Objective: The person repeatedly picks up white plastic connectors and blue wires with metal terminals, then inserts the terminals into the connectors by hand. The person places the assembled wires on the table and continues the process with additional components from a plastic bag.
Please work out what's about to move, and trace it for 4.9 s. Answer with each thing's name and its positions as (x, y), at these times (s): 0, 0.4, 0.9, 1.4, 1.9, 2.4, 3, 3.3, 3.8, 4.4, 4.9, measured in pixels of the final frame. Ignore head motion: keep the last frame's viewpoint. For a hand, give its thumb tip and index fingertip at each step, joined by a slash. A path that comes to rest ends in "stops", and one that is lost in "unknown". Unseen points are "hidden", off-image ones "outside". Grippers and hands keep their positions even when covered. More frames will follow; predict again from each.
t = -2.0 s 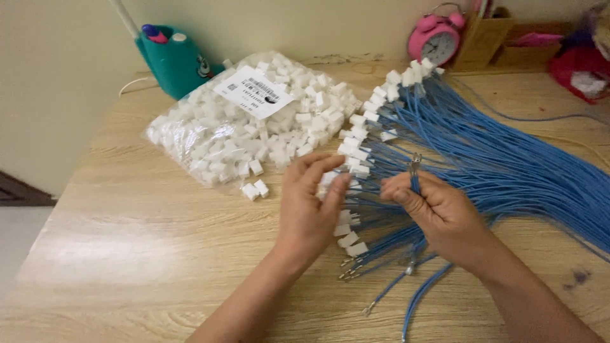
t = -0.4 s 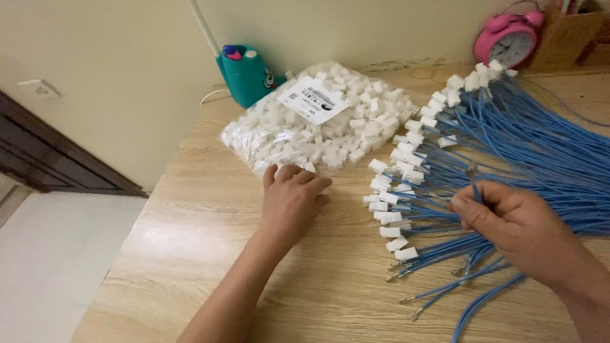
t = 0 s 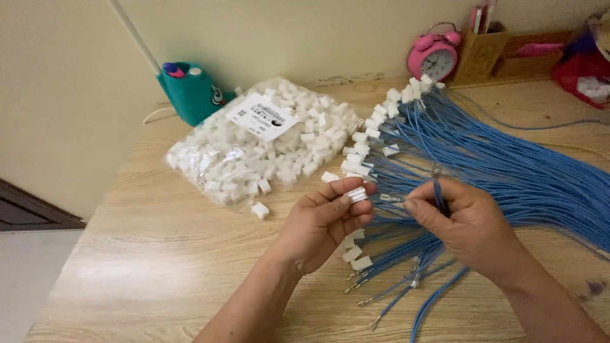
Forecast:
white plastic connector: (357, 195) (354, 206) (358, 209) (361, 210) (362, 210) (371, 217) hidden hidden hidden hidden hidden
white plastic connector: (260, 211) (260, 211) (260, 211) (260, 211) (260, 211) (260, 211) hidden hidden hidden hidden (358, 188)
small bunch of blue wires: (438, 193) (427, 206) (415, 213) (407, 218) (405, 221) (402, 228) (434, 176) (420, 184) (390, 204) (393, 201) (423, 197)
left hand: (350, 201)/(359, 184) (346, 207)/(359, 193) (350, 211)/(363, 195) (353, 212)/(362, 199) (355, 211)/(362, 199) (365, 217)/(372, 205) (268, 211)/(259, 205) (283, 190)/(293, 178) (378, 198)/(376, 203) (381, 208)/(386, 202) (353, 195)/(359, 173)
right hand: (410, 204)/(407, 208) (400, 217)/(402, 220) (394, 221)/(398, 221) (401, 221)/(403, 224) (401, 223)/(402, 224) (394, 234)/(392, 230) (424, 193)/(416, 188) (414, 197)/(413, 209) (392, 216)/(397, 224) (390, 211)/(387, 219) (398, 208)/(401, 214)

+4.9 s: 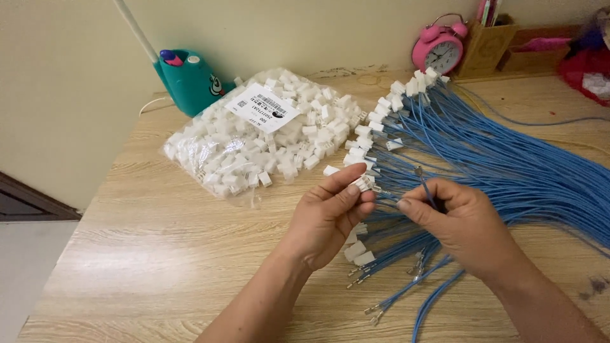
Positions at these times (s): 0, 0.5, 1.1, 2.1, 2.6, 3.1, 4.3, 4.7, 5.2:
white plastic connector: (362, 184) (366, 187) (369, 187) (380, 199) hidden hidden hidden hidden hidden
white plastic connector: hidden hidden hidden hidden hidden hidden hidden (329, 195) (363, 189)
small bunch of blue wires: (429, 193) (437, 191) (433, 201) (418, 211) (457, 170) (440, 165) (433, 191) (398, 208) (393, 201)
left hand: (357, 191)/(363, 169) (356, 193)/(367, 174) (358, 192)/(365, 179) (369, 197)/(375, 188) (320, 177)/(321, 171) (240, 180)/(264, 179) (262, 178)/(261, 176) (331, 209)/(323, 202) (368, 200)/(372, 175)
right hand: (403, 204)/(406, 210) (413, 204)/(411, 202) (416, 205)/(416, 201) (407, 210)/(407, 206) (440, 177)/(426, 177) (440, 182)/(440, 179) (415, 197)/(415, 193) (400, 213)/(395, 210) (406, 207)/(400, 205)

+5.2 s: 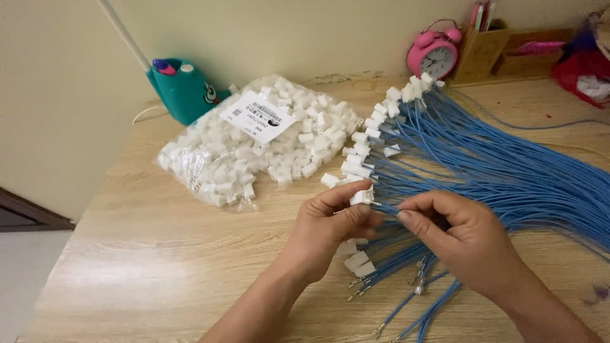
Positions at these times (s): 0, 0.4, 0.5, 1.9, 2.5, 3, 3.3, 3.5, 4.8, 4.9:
white plastic connector: (361, 198) (362, 200) (364, 200) (366, 207) (367, 207) (368, 206) (369, 210) stops
left hand: (367, 210)/(370, 184) (364, 210)/(371, 185) (364, 209)/(372, 186) (367, 217)/(370, 195) (366, 214)/(373, 198) (366, 213)/(374, 198) (367, 216)/(376, 201) stops
right hand: (406, 217)/(400, 215) (410, 213)/(406, 217) (411, 213)/(406, 217) (409, 221)/(405, 219) (406, 222)/(406, 210) (406, 215)/(409, 210) (405, 217)/(406, 211) (405, 217)/(407, 212) (405, 226)/(407, 229) (406, 223)/(409, 227)

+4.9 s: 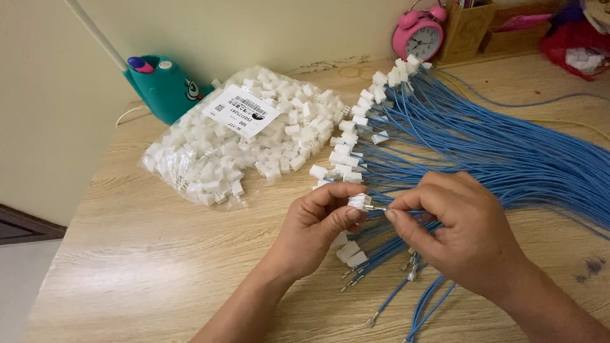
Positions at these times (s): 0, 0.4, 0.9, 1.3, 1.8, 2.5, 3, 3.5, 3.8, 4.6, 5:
bunch of blue wires with metal terminals: (417, 278) (417, 278) (417, 278) (417, 278) (415, 291) (422, 299) (433, 292) (466, 206) (453, 201) (419, 284) (409, 289)
small bunch of blue wires: (373, 264) (373, 264) (373, 264) (373, 264) (373, 264) (373, 264) (373, 264) (373, 264) (373, 264) (373, 264) (349, 257)
large bundle of blue wires with white connectors: (462, 151) (462, 151) (462, 151) (462, 151) (462, 151) (469, 157) (472, 159) (466, 149) stops
left hand: (356, 211)/(363, 193) (358, 212)/(366, 194) (364, 215)/(372, 199) (360, 212)/(368, 196) (307, 179)/(322, 160) (341, 216)/(345, 203) (351, 249)/(360, 233) outside/(286, 320) (187, 218)/(221, 141) (340, 251)/(323, 234) (337, 253)/(332, 249)
right hand: (392, 211)/(395, 214) (392, 215)/(400, 225) (385, 216)/(393, 223) (377, 221)/(385, 218) (441, 263)/(412, 253) (438, 278)/(418, 245) (463, 259)/(450, 250) (454, 210)/(450, 190) (430, 198)/(434, 201) (444, 273)/(411, 258) (365, 241)/(369, 230)

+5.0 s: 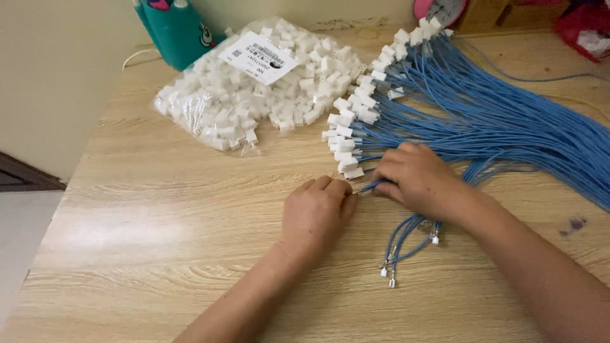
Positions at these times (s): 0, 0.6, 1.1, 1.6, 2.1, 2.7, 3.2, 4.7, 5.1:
white plastic connector: hidden hidden hidden hidden hidden hidden hidden (335, 192) (333, 175)
small bunch of blue wires: (372, 186) (414, 122) (428, 104) (412, 131) (387, 145) (413, 131) (408, 138) (426, 134) (438, 131)
large bundle of blue wires with white connectors: (472, 116) (470, 115) (474, 109) (474, 103) stops
left hand: (350, 196)/(345, 192) (364, 182)/(361, 146) (356, 140)/(356, 125) (356, 137)/(351, 115) (382, 150)/(379, 147) (252, 128)/(265, 123) (276, 131)/(289, 120) (337, 202)/(340, 174) (337, 188)/(337, 168)
right hand: (375, 189)/(379, 180) (395, 131)/(399, 136) (423, 113)/(411, 121) (400, 132)/(401, 143) (393, 146)/(392, 151) (395, 144)/(392, 140) (391, 148)/(387, 146) (400, 139)/(393, 148) (404, 128)/(398, 141)

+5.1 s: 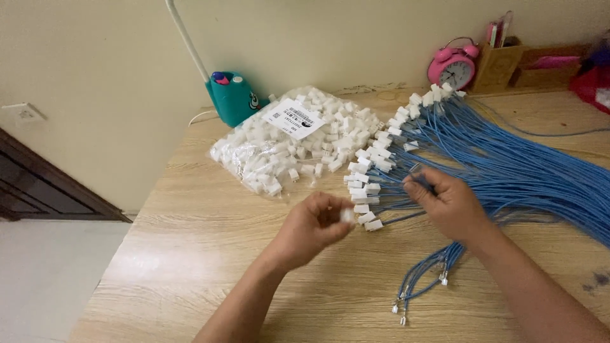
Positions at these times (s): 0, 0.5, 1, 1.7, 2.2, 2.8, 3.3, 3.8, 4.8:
white plastic connector: (347, 216) (379, 183) (375, 182) (382, 184) (378, 184) (378, 184) (377, 187) (385, 191) (365, 184)
small bunch of blue wires: (423, 182) (436, 176) (429, 182) (425, 185) (437, 185) (433, 188) (422, 192) (414, 198) (410, 187)
left hand: (350, 228)/(351, 210) (380, 194)/(378, 165) (381, 193)/(379, 171) (378, 187)/(384, 177) (378, 193)/(380, 175) (379, 192)/(383, 175) (383, 195)/(381, 178) (393, 198)/(391, 180) (362, 184)/(364, 171)
right hand: (408, 178)/(405, 189) (416, 173)/(414, 181) (412, 178)/(409, 195) (410, 182)/(411, 199) (412, 190)/(418, 199) (412, 194)/(415, 198) (405, 195)/(407, 191) (399, 200)/(398, 194) (398, 180)/(395, 179)

